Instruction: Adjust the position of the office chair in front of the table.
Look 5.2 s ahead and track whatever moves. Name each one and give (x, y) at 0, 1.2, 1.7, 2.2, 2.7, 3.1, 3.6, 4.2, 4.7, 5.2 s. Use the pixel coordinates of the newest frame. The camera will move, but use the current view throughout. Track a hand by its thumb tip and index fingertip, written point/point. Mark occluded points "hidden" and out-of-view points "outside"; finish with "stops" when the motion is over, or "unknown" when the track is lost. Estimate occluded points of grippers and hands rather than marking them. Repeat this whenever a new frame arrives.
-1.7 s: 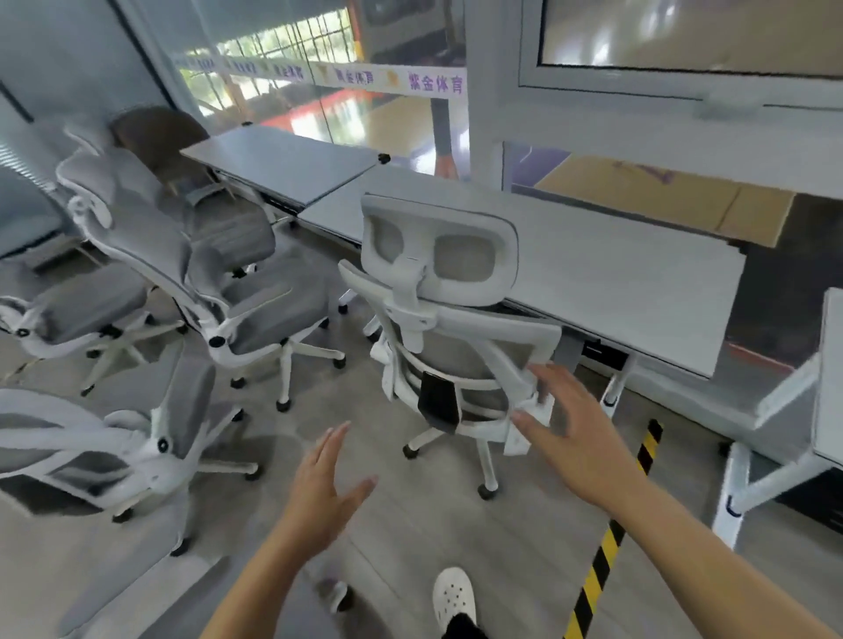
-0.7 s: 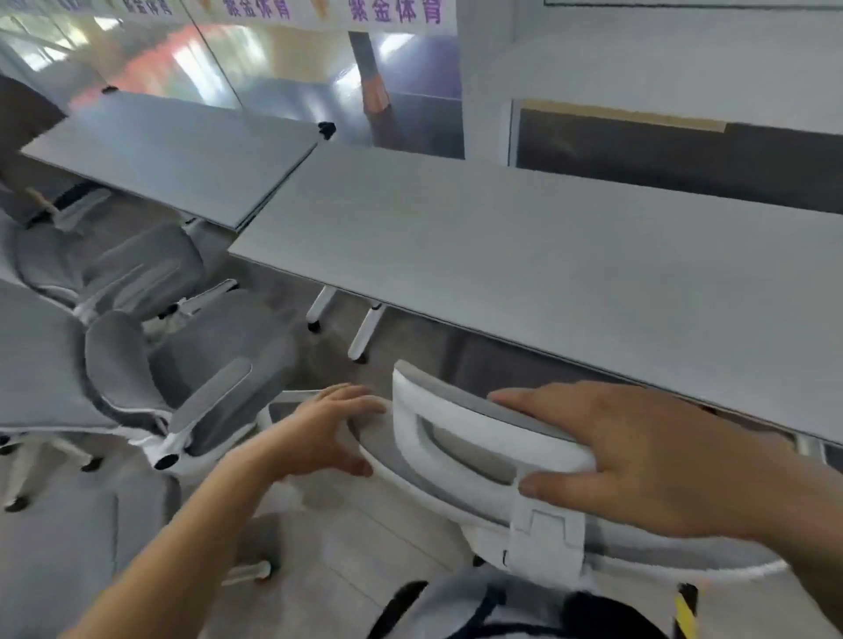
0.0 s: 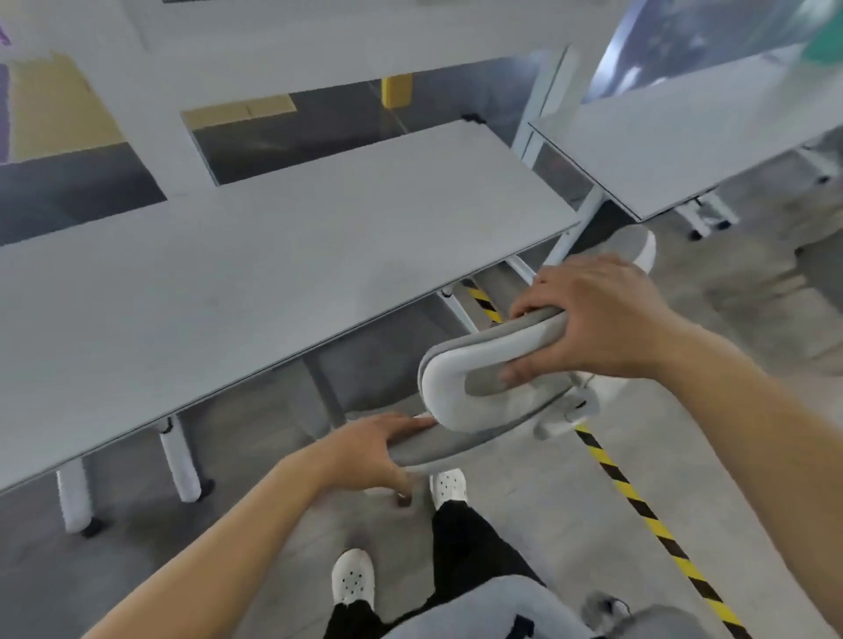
grey mesh office chair with white frame: (487, 389) (532, 500) (563, 510) (549, 510) (478, 547) stops
left hand: (413, 492)/(441, 413) outside outside outside outside unknown
right hand: (496, 374)/(513, 329) outside/(838, 555) outside outside outside unknown

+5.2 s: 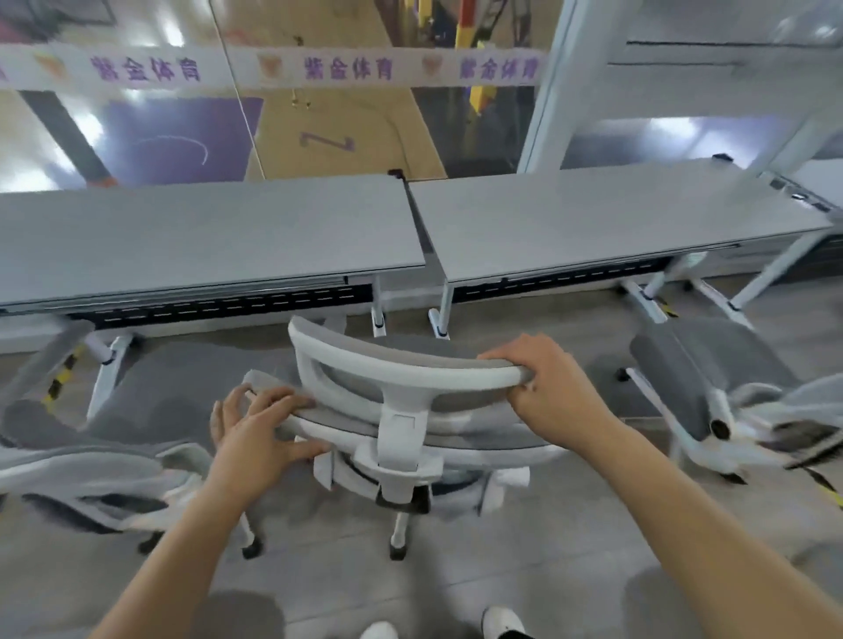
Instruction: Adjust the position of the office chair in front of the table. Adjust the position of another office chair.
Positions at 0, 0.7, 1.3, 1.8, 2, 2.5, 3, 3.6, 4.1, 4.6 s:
grey mesh office chair with white frame: (408, 428) (475, 485) (511, 506) (515, 485) (519, 478) (513, 465) (490, 458) stops
left hand: (333, 442)/(314, 401) (479, 580)/(429, 534) (485, 576)/(452, 527) (471, 527)/(438, 485) (465, 508)/(442, 476) (465, 494)/(446, 465) (498, 589)/(463, 542) outside unknown
right hand: (518, 387)/(474, 367) (704, 482)/(683, 420) (728, 510)/(734, 452) (707, 483)/(710, 430) (701, 472)/(703, 422) (702, 461)/(707, 412) (762, 578)/(763, 500) outside unknown

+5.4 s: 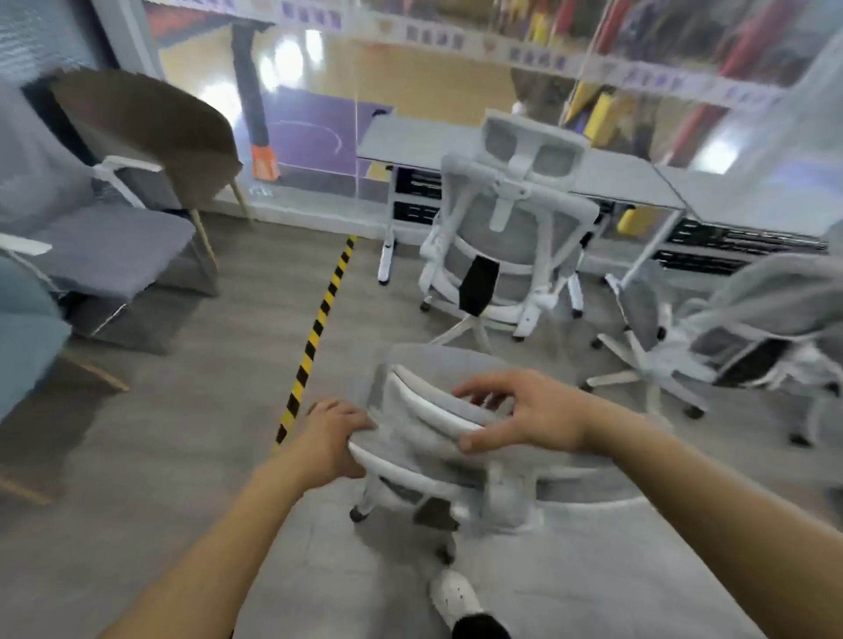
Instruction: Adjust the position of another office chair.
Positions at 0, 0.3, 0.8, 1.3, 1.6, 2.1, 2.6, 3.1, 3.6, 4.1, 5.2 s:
grey mesh office chair with white frame: (461, 448) (457, 530) outside outside outside stops
grey mesh office chair with white frame: (501, 237) (501, 237) (501, 237) (501, 237) (501, 237) (501, 237) (501, 237) (501, 237) (481, 199) (489, 220) (486, 241)
left hand: (372, 469)/(379, 420) (382, 557)/(390, 495) outside outside outside (233, 366)/(255, 324) (275, 214)/(282, 196) (367, 136)/(381, 120) (433, 150)/(457, 143) (438, 165)/(459, 172) (420, 198)/(439, 208)
right hand: (457, 446)/(444, 397) (462, 546)/(468, 490) outside outside outside (355, 408)/(387, 383) (343, 237)/(375, 230) (405, 127)/(441, 113) (480, 97)/(498, 106) (499, 114)/(513, 122) (490, 148)/(514, 151)

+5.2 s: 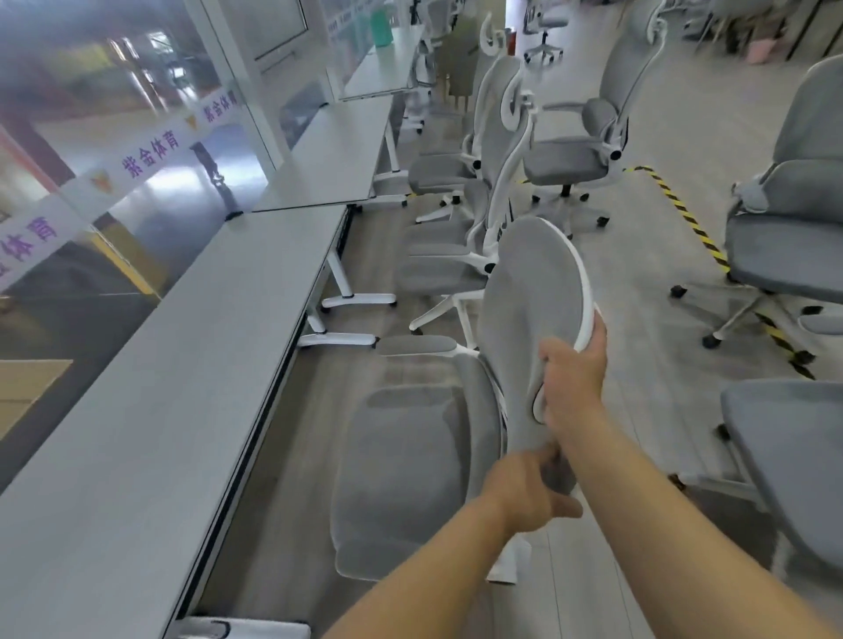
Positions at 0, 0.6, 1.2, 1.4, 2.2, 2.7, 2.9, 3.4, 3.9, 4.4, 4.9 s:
grey mesh office chair with white frame: (481, 408) (506, 428) (522, 431) (525, 440) (525, 422) (523, 417) (505, 421) (520, 298) stops
left hand: (589, 513)/(566, 473) (581, 559)/(564, 489) (388, 616)/(389, 575) outside/(395, 603) (373, 606)/(388, 542) (394, 591)/(401, 537) (438, 567)/(431, 507) (701, 536)/(697, 460) (793, 391)/(757, 319) (676, 108)/(663, 59) (575, 114)/(565, 91)
right hand: (546, 344)/(581, 303) (557, 416)/(633, 347) (581, 454)/(624, 406) (587, 466)/(614, 415) (581, 435)/(607, 382) (587, 434)/(605, 386) (587, 443)/(601, 385) (746, 498)/(758, 446) (829, 404)/(826, 374) (671, 147)/(664, 138) (648, 139)/(640, 134)

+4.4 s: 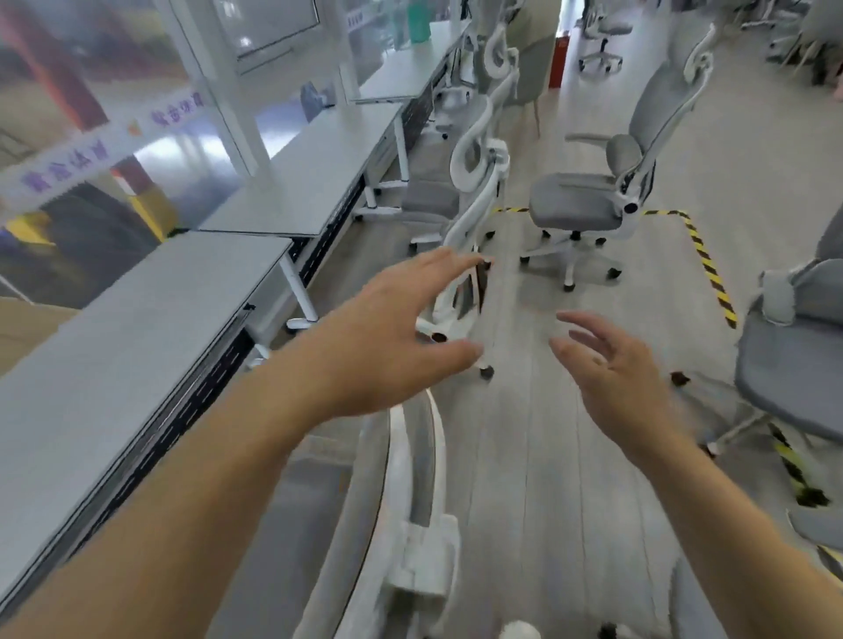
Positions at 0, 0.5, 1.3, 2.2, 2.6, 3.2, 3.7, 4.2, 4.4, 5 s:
grey mesh office chair with white frame: (454, 250) (454, 250) (457, 221) (460, 233) (463, 235) (450, 234) (450, 242) (439, 252) (436, 255) (443, 253)
left hand: (484, 343)/(490, 239) (479, 221)/(477, 182) (489, 183)/(478, 176) (499, 180)/(476, 189) (500, 183)/(481, 189) (485, 189)/(467, 196) (487, 192)/(470, 198) (479, 198)/(463, 200) (476, 200)/(460, 202) (502, 162)/(486, 156)
right hand: (553, 335)/(552, 312) (597, 253)/(591, 242) (535, 146)/(528, 140) (497, 134)/(478, 139) (495, 140)/(484, 146) (486, 138)/(476, 142) (488, 144)/(482, 153) (480, 147)/(474, 155) (477, 151)/(472, 156) (507, 152)/(493, 145)

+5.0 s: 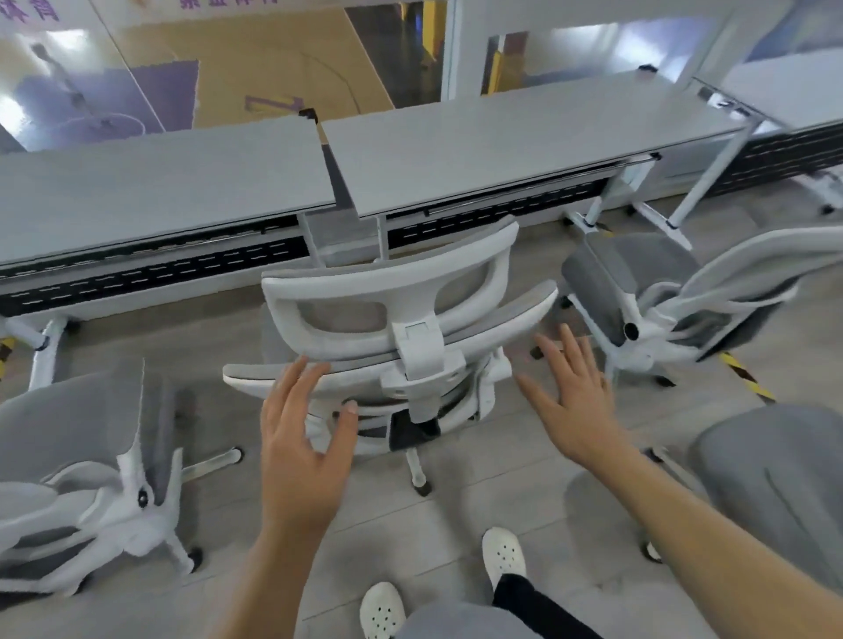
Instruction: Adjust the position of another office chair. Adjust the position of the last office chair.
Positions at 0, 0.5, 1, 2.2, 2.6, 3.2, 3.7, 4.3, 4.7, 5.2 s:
grey mesh office chair with white frame: (685, 296) (685, 296) (685, 296) (731, 275) (736, 269) stops
grey mesh office chair with white frame: (777, 487) (777, 487) (777, 487) (777, 487) (777, 487) (777, 487) outside outside outside outside
left hand: (352, 403)/(333, 365) (695, 394)/(681, 333) (776, 348)/(757, 303) outside/(823, 224) outside outside outside outside outside outside
right hand: (521, 375)/(534, 334) (818, 418)/(832, 382) outside outside outside outside outside outside outside outside

